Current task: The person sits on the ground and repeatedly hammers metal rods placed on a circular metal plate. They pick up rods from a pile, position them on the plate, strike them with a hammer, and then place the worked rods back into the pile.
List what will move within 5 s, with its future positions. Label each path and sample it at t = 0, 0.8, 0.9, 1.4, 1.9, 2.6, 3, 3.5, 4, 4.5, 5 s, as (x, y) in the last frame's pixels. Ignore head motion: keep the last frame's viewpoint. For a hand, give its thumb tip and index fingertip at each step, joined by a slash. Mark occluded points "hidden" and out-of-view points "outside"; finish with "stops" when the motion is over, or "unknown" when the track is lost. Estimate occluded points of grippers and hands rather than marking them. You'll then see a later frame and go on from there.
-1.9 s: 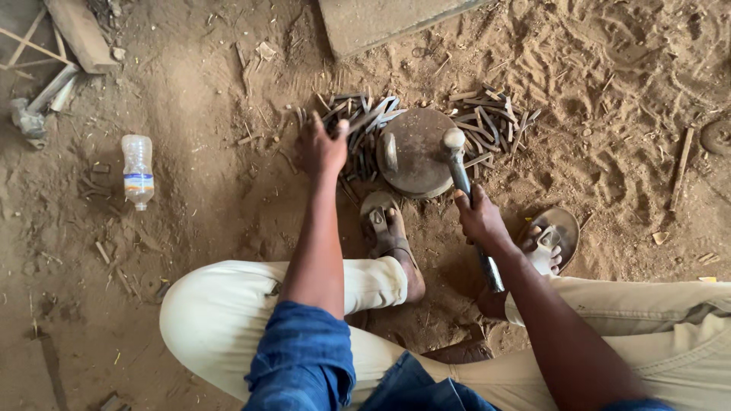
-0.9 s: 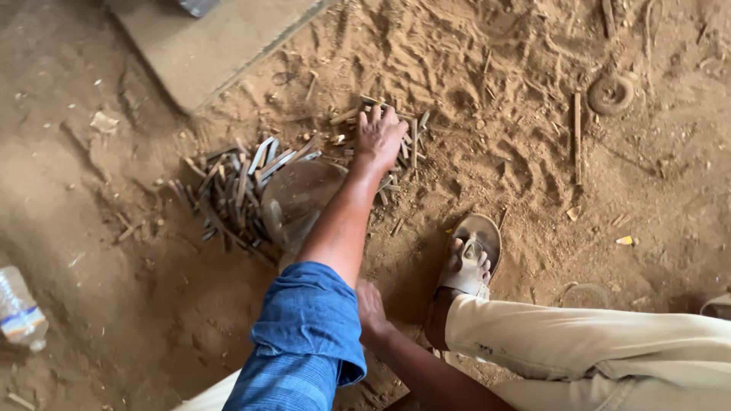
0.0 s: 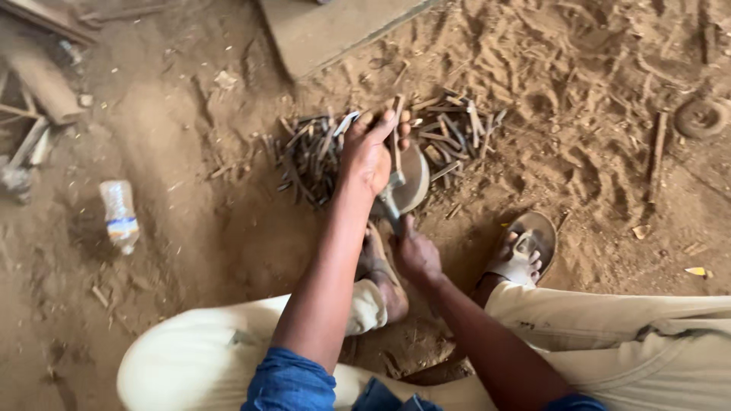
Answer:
metal-handled hammer: (392, 212) (405, 206) (404, 205) (417, 195) (393, 185) (379, 211) (393, 183) (411, 197) (407, 199) (405, 193) (380, 179)
short metal rod: (396, 137) (371, 200) (375, 199) (381, 200) (376, 197) (376, 201) (380, 196) (376, 195) (347, 176) (353, 173) (352, 169)
left hand: (392, 117)/(396, 108) (373, 202)/(363, 198) (377, 205)/(371, 205) (387, 208)/(389, 213) (378, 204)/(359, 203) (376, 202)/(359, 203) (384, 204)/(357, 206) (377, 208)/(368, 210) (341, 174)/(340, 176) (336, 170)/(336, 170) (336, 163)/(336, 167)
right hand: (392, 237)/(406, 222) (398, 214)/(401, 216) (397, 215)/(401, 216) (407, 207)/(419, 203) (387, 203)/(399, 195) (380, 211)/(391, 208) (380, 205)/(393, 189) (404, 207)/(416, 203) (399, 213)/(411, 202) (398, 212)/(408, 194) (378, 191)/(385, 176)

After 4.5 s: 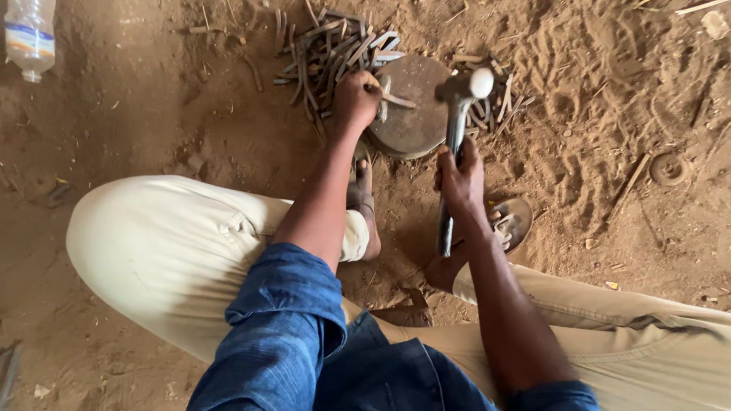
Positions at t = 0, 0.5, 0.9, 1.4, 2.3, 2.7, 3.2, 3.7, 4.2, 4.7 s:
metal-handled hammer: (455, 135) (455, 107) (424, 122) (468, 113) (449, 139) (444, 140) (439, 150) (393, 112) (428, 139) (449, 151)
short metal rod: (393, 99) (393, 95) (390, 93) (398, 94) (374, 70) hidden hidden hidden hidden hidden
short metal rod: hidden hidden hidden hidden hidden hidden hidden hidden (560, 32) (403, 86)
left hand: (378, 89)/(377, 89) (379, 82)/(378, 85) (381, 84)/(378, 84) (383, 85)/(381, 85) (359, 67)/(358, 76) (333, 55)/(305, 52) (508, 70)/(509, 79) (489, 94)/(484, 99) (561, 20)/(560, 11) (401, 89)/(401, 83)
right hand: (444, 150)/(453, 137) (452, 117)/(455, 107) (424, 121)/(429, 120) (451, 110)/(449, 112) (441, 142)/(444, 159) (436, 145)/(439, 156) (430, 156)/(436, 157) (400, 173)/(400, 176) (420, 150)/(429, 155) (442, 153)/(445, 165)

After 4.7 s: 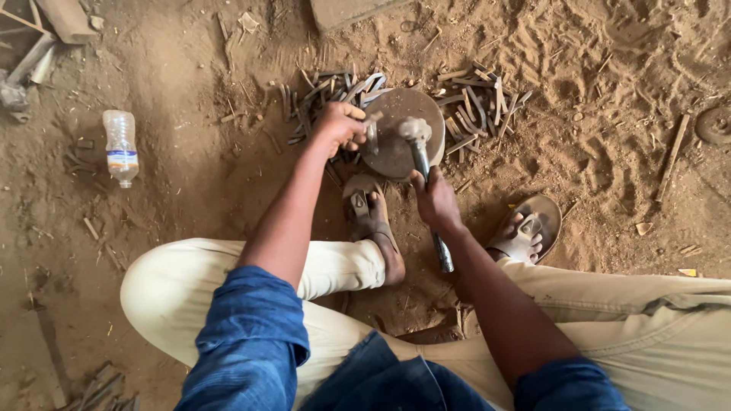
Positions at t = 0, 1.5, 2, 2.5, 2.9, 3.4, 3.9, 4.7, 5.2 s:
metal-handled hammer: (423, 168) (425, 114) (415, 150) (419, 156) (416, 159) (412, 172) (406, 176) (423, 163) (421, 150)
short metal rod: (368, 121) (368, 131) (370, 131) (332, 107) hidden hidden hidden hidden hidden
short metal rod: hidden hidden hidden hidden hidden hidden hidden (363, 94) (368, 124)
left hand: (366, 125)/(366, 119) (354, 122)/(347, 118) (350, 120)/(349, 119) (321, 107)/(316, 107) (319, 91)/(303, 84) (452, 78)/(460, 79) (443, 100)/(444, 97) (351, 113)/(359, 97) (359, 124)/(358, 122)
right hand: (414, 172)/(425, 181) (411, 130)/(415, 118) (405, 153)/(416, 162) (412, 161)/(421, 172) (407, 161)/(419, 168) (401, 183)/(416, 168) (404, 191)/(411, 187) (415, 166)/(425, 172) (413, 156)/(421, 170)

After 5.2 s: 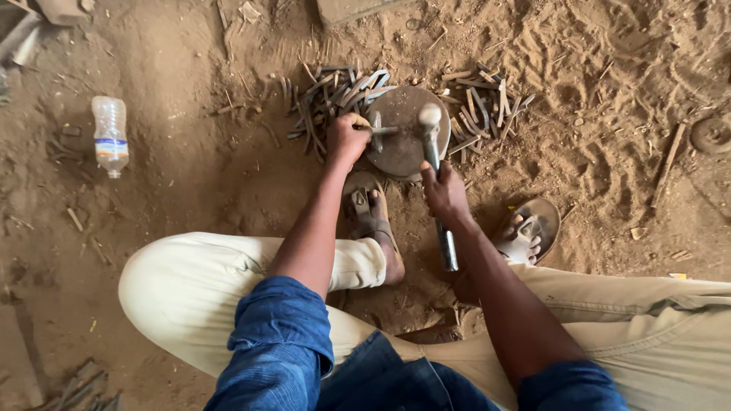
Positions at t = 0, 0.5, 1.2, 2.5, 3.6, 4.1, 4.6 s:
metal-handled hammer: (433, 160) (416, 153) (411, 145) (435, 162) (401, 153) (394, 147) (421, 163)
short metal rod: (378, 130) (381, 126) (389, 132) (349, 107) (324, 120) (324, 120) hidden
short metal rod: hidden hidden hidden hidden hidden (519, 84) (355, 101)
left hand: (370, 130)/(369, 128) (372, 126)/(369, 123) (371, 124)/(365, 123) (330, 103)/(305, 96) (498, 131)/(488, 128) (505, 89)/(496, 96) (358, 69)/(353, 78)
right hand: (425, 165)/(432, 179) (412, 158)/(417, 174) (409, 149)/(414, 158) (427, 167)/(435, 180) (394, 203)/(401, 202) (401, 186)/(411, 185) (418, 176)/(428, 182)

